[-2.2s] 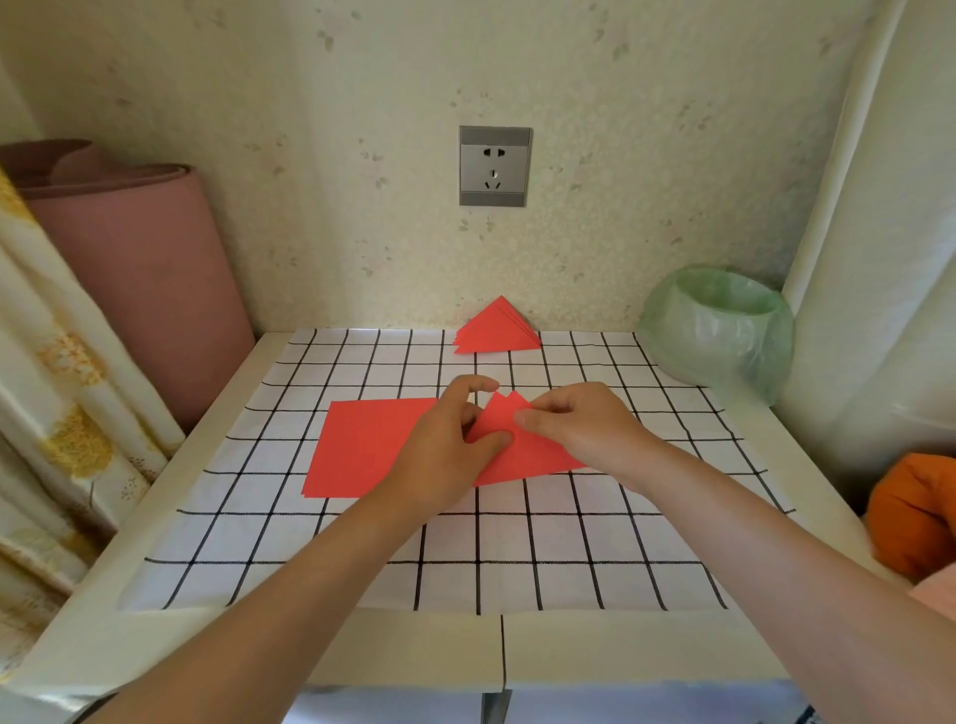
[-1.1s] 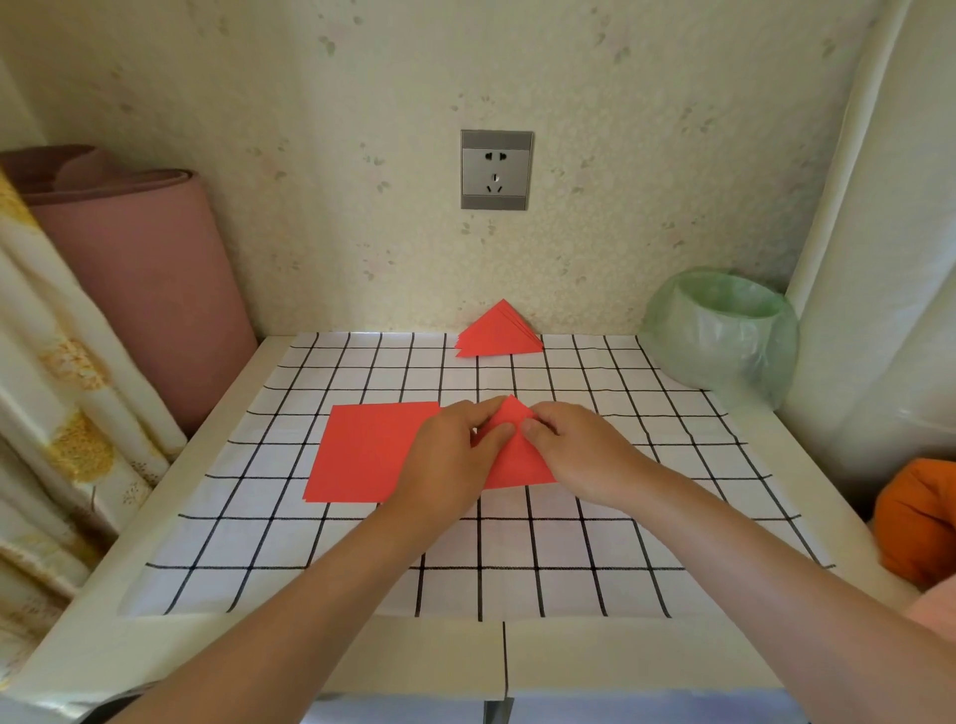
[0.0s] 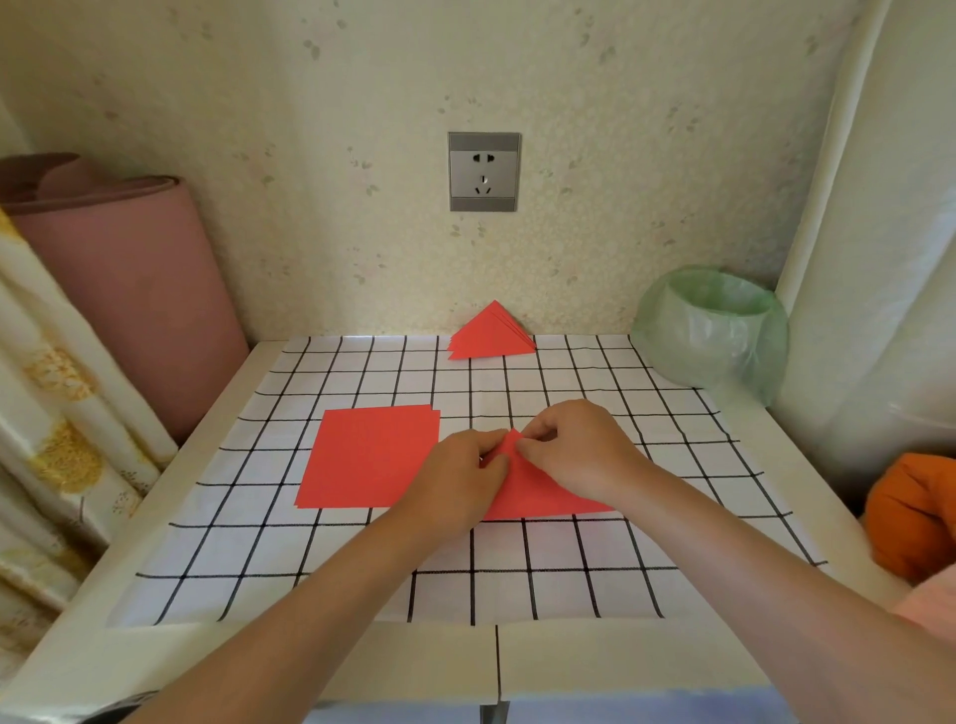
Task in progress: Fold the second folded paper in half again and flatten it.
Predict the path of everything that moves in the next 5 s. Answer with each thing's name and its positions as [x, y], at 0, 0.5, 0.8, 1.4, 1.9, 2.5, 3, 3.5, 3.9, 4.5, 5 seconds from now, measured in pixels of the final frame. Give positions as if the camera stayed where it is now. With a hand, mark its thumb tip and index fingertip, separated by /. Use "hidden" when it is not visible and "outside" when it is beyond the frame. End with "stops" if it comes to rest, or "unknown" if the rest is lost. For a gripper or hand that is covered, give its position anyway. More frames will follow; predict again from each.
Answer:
red folded paper triangle: [523, 485] [523, 496] [526, 501] [534, 502] [526, 504] [525, 495] [517, 508] [514, 510] [522, 496] [538, 506] [543, 506]
left hand: [506, 446]/[536, 440] [509, 462]/[516, 457] [509, 474]/[509, 493] [513, 510]/[504, 526] [520, 568]/[500, 577] [523, 567]/[534, 554] [462, 543]/[455, 558] [426, 539]/[422, 540] [540, 554]/[536, 559] [588, 580]/[577, 518] [540, 540]/[551, 514]
right hand: [516, 438]/[516, 451] [521, 452]/[522, 471] [517, 454]/[525, 461] [523, 457]/[520, 472] [530, 464]/[520, 480] [555, 545]/[546, 552] [559, 546]/[550, 552] [561, 554]/[547, 549] [557, 546]/[551, 554] [638, 541]/[614, 523] [632, 518]/[639, 532]

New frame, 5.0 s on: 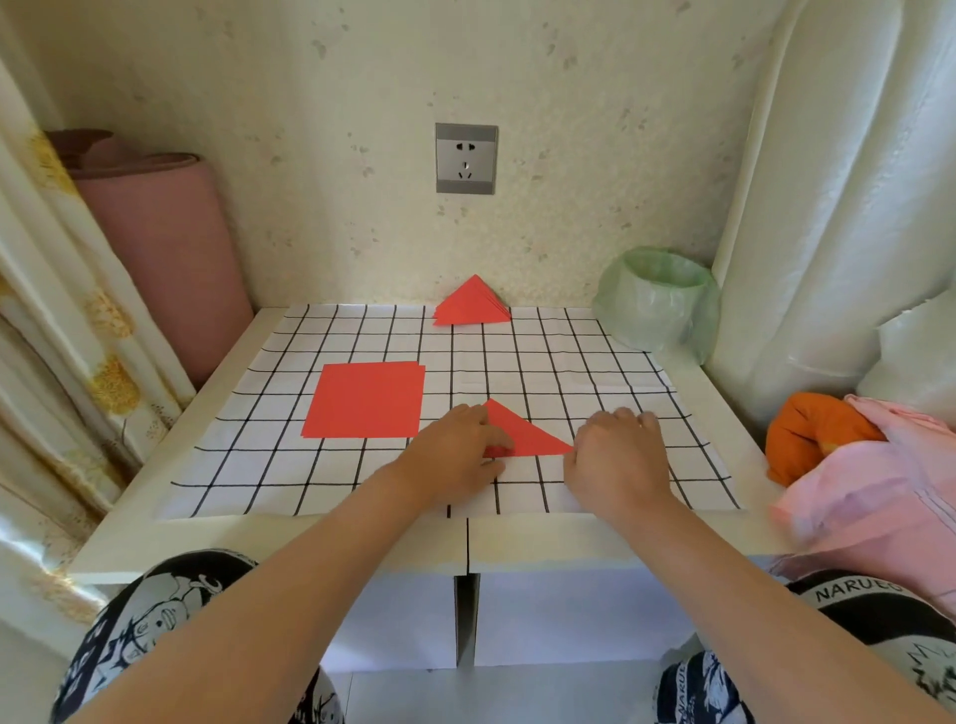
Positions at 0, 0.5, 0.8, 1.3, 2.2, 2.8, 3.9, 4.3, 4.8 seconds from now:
red folded paper triangle: [508, 434] [494, 420] [490, 405] [472, 436] [439, 422] [456, 425] [485, 414] [478, 403] [462, 364]
left hand: [504, 459]/[514, 442] [499, 441]/[491, 422] [477, 395]/[480, 399] [476, 397]/[474, 407] [442, 386]/[439, 397] [460, 389]/[460, 400] [446, 368]/[458, 354] [455, 385]/[463, 389] [448, 374]/[462, 374]
right hand: [579, 442]/[585, 455] [508, 440]/[507, 432] [501, 398]/[500, 410] [487, 398]/[485, 403] [506, 388]/[503, 397] [472, 390]/[472, 399] [497, 379]/[495, 387] [499, 367]/[493, 328] [482, 391]/[475, 367]

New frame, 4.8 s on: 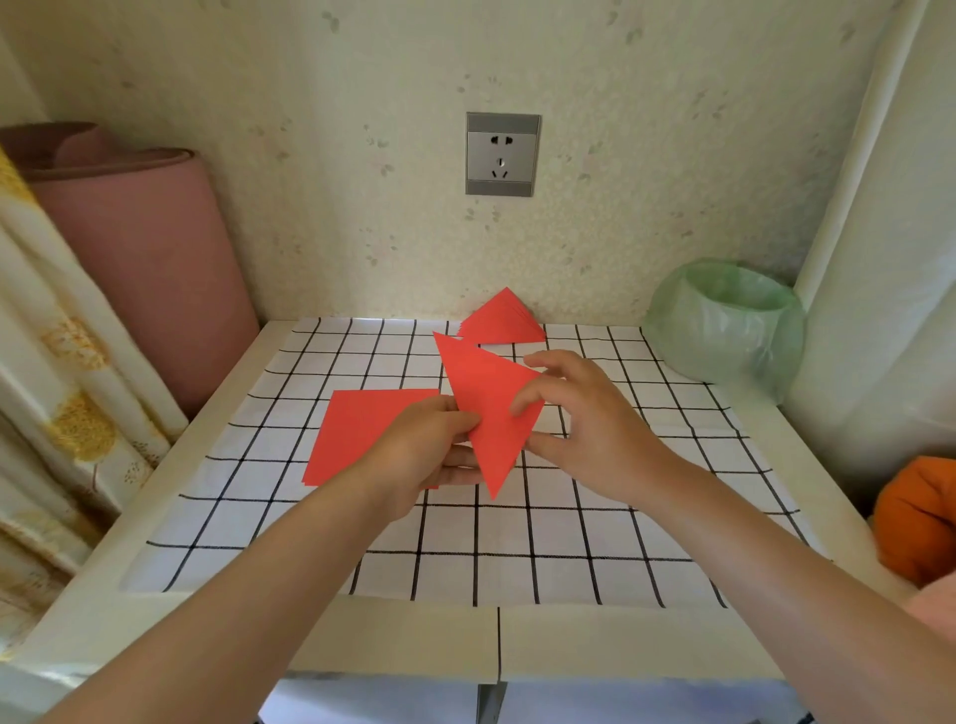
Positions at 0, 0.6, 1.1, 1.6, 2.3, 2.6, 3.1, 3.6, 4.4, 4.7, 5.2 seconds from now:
red folded paper triangle: [494, 406] [502, 408] [511, 428] [530, 439] [540, 449] [534, 482] [523, 499] [532, 499] [552, 493] stops
left hand: [477, 418]/[493, 417] [492, 438]/[504, 399] [496, 406]/[496, 408] [480, 421]/[488, 395] [489, 428]/[496, 410] [495, 457]/[491, 453] [491, 471]/[493, 469] [528, 492]/[508, 491] [553, 539]/[564, 505] [577, 531]/[579, 481] [573, 528]/[573, 498]
right hand: [518, 441]/[511, 413] [525, 406]/[529, 411] [527, 415]/[522, 419] [542, 416]/[532, 425] [536, 424]/[530, 428] [526, 457]/[532, 466] [509, 469]/[524, 459] [537, 493]/[543, 496] [589, 500]/[548, 490] [596, 473]/[574, 458] [602, 509]/[572, 487]

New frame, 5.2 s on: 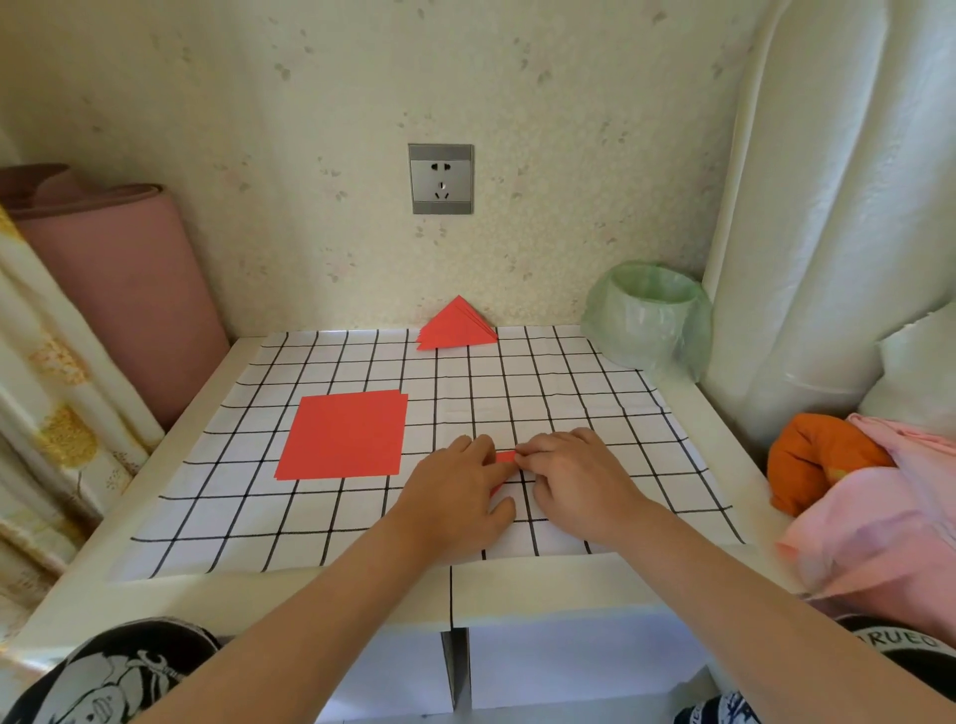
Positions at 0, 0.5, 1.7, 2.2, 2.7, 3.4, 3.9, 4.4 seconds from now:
red folded paper triangle: [502, 466] [481, 473] [488, 475] [464, 461] [466, 451] [459, 463] [429, 431] [452, 458]
left hand: [511, 494]/[516, 472] [481, 520]/[489, 519] [491, 484]/[497, 462] [472, 481]/[480, 458] [452, 412]/[459, 423] [457, 424]/[452, 433] [411, 395]/[412, 403] [448, 419]/[446, 427]
right hand: [541, 480]/[517, 465] [534, 469]/[512, 463] [499, 472]/[497, 464] [485, 454]/[492, 456] [488, 419]/[483, 434] [466, 427]/[460, 437] [496, 408]/[491, 419] [461, 422]/[457, 430]

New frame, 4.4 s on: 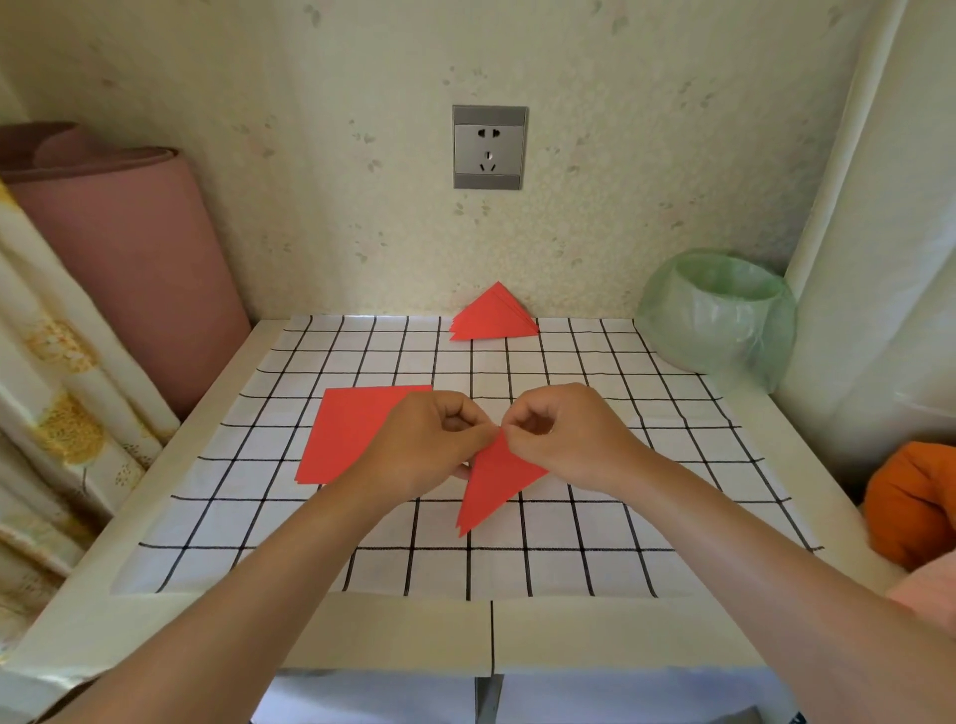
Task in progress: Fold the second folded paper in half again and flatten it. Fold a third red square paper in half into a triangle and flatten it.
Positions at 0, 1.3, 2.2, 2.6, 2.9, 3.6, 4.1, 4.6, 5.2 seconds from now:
red folded paper triangle: [496, 475] [500, 465] [517, 429] [495, 380] [504, 346] [490, 318] stops
left hand: [493, 429]/[490, 439] [492, 422]/[502, 432] [490, 400]/[494, 391] [468, 381]/[475, 381] [461, 356]/[469, 354] [453, 331]/[456, 320] [461, 328]/[460, 317] [443, 344]/[440, 320] [385, 486]/[372, 414]
right hand: [508, 433]/[504, 443] [499, 413]/[493, 421] [524, 381]/[516, 381] [525, 382]/[522, 381] [530, 355]/[527, 348] [513, 327]/[519, 320] [519, 327]/[528, 316] [483, 342]/[482, 319] [401, 490]/[389, 429]

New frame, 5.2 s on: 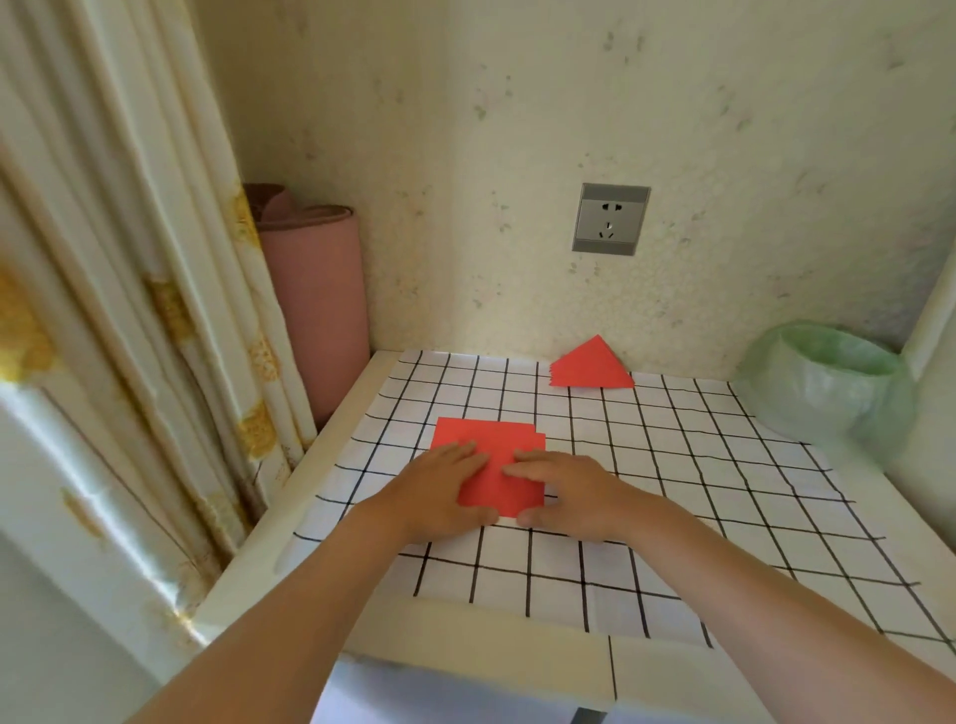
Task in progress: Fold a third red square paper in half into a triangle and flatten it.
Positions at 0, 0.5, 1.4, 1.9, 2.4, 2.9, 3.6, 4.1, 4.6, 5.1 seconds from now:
red square paper sheet: [484, 466] [485, 466] [484, 463] [525, 484] [667, 528] [670, 533] [650, 514] [626, 473] stops
left hand: [499, 512]/[485, 445] [492, 492]/[487, 451] [472, 504]/[471, 496] [525, 502]/[533, 504] [635, 546]/[639, 557] [648, 541]/[603, 532] [644, 508]/[636, 509] [618, 452]/[614, 431] [626, 459]/[617, 444] [619, 458]/[631, 439]
right hand: [514, 518]/[501, 460] [515, 499]/[509, 458] [491, 529]/[504, 493] [550, 498]/[559, 506] [674, 491]/[655, 473] [640, 487]/[644, 474] [637, 487]/[641, 476] [634, 440]/[637, 468] [629, 457]/[627, 464] [637, 462]/[626, 463]

